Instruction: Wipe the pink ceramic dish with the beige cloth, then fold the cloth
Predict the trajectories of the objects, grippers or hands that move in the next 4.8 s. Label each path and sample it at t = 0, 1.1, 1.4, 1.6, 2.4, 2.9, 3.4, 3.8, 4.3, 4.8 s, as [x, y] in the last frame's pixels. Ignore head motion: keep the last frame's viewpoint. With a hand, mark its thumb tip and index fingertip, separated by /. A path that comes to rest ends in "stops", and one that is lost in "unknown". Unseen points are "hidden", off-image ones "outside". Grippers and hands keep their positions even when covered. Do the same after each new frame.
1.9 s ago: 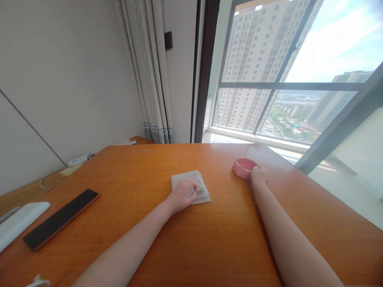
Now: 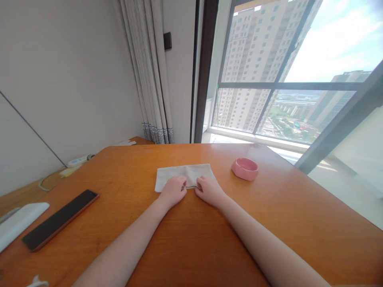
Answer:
beige cloth: [186, 176] [188, 177] [187, 177] [186, 176] [190, 180] [190, 180] [177, 177] [179, 177] [180, 179] [184, 180]
left hand: [183, 187]/[186, 188] [184, 188]/[187, 186] [183, 189]/[186, 188] [182, 189]/[187, 186] [178, 180]/[175, 172] [171, 179]/[166, 178] [152, 176]/[151, 168] [168, 170]/[168, 162] [186, 185]/[192, 177] [181, 178]/[181, 171]
right hand: [197, 185]/[199, 188] [206, 186]/[202, 185] [207, 181]/[203, 183] [212, 178]/[209, 181] [193, 186]/[201, 174] [201, 179]/[209, 170] [197, 182]/[197, 174] [191, 187]/[192, 178] [189, 188]/[190, 177] [205, 179]/[195, 171]

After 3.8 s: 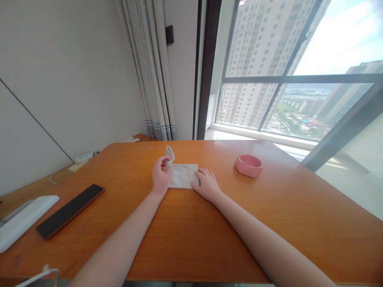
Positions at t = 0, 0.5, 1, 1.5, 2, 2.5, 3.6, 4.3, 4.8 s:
beige cloth: [181, 173] [181, 175] [185, 176] [205, 178] [265, 192] stops
left hand: [170, 166]/[170, 158] [188, 181]/[194, 173] [183, 174]/[183, 167] [183, 178]/[184, 171] [182, 178]/[182, 171] [183, 179]/[184, 172] [186, 183]/[191, 174] stops
right hand: [192, 183]/[194, 174] [191, 184]/[191, 173] [206, 175]/[197, 167] [193, 188]/[194, 177] [254, 200]/[249, 189] [193, 170]/[191, 163] [180, 178]/[176, 173] [180, 178]/[176, 173] [182, 176]/[180, 169]

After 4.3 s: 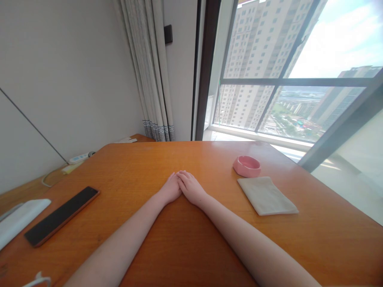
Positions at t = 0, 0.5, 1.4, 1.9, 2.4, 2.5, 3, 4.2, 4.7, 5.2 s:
pink ceramic dish: [247, 167] [247, 167] [244, 165] [190, 181] [125, 169] [120, 171] stops
beige cloth: [267, 195] [267, 195] [267, 195] [267, 195] [267, 195] [267, 195] [265, 196] [105, 207] stops
left hand: [185, 185]/[189, 176] [186, 184]/[190, 176] [185, 183]/[188, 174] [188, 199]/[187, 189] [134, 175]/[128, 172] [130, 176]/[123, 174] [130, 178]/[124, 172] [125, 210]/[127, 196] [184, 177]/[184, 179] [188, 178]/[190, 179]
right hand: [179, 180]/[175, 175] [181, 179]/[179, 170] [237, 167]/[242, 172] [190, 194]/[195, 191] [192, 187]/[192, 174] [195, 186]/[194, 173] [255, 180]/[254, 179] [207, 178]/[206, 172] [201, 170]/[200, 164] [191, 177]/[186, 174]

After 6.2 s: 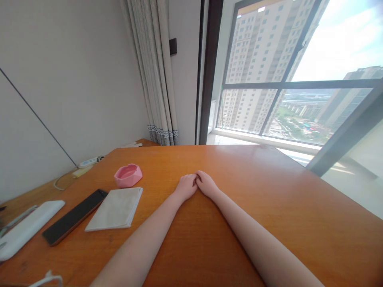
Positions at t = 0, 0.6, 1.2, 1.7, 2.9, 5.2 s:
pink ceramic dish: [128, 175] [128, 175] [128, 175] [128, 175] [197, 183] [195, 181]
left hand: [196, 183]/[198, 184] [196, 183]/[198, 183] [196, 184]/[198, 183] [167, 165]/[168, 161] [203, 196]/[198, 197] [192, 181]/[190, 172]
right hand: [198, 179]/[195, 180] [198, 180]/[194, 180] [198, 180]/[194, 180] [196, 178]/[193, 178] [201, 170]/[196, 172] unknown

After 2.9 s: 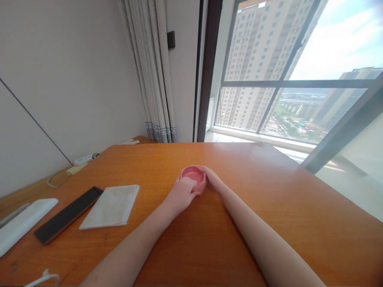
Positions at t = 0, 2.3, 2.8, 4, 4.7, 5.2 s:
pink ceramic dish: [193, 180] [192, 177] [185, 170] [190, 167] stops
beige cloth: [111, 206] hidden [189, 188] [196, 190] stops
left hand: [199, 192]/[195, 194] [189, 178]/[186, 169] [181, 174]/[181, 167] [191, 173]/[183, 164] [190, 173]/[177, 163] [188, 175]/[175, 160]

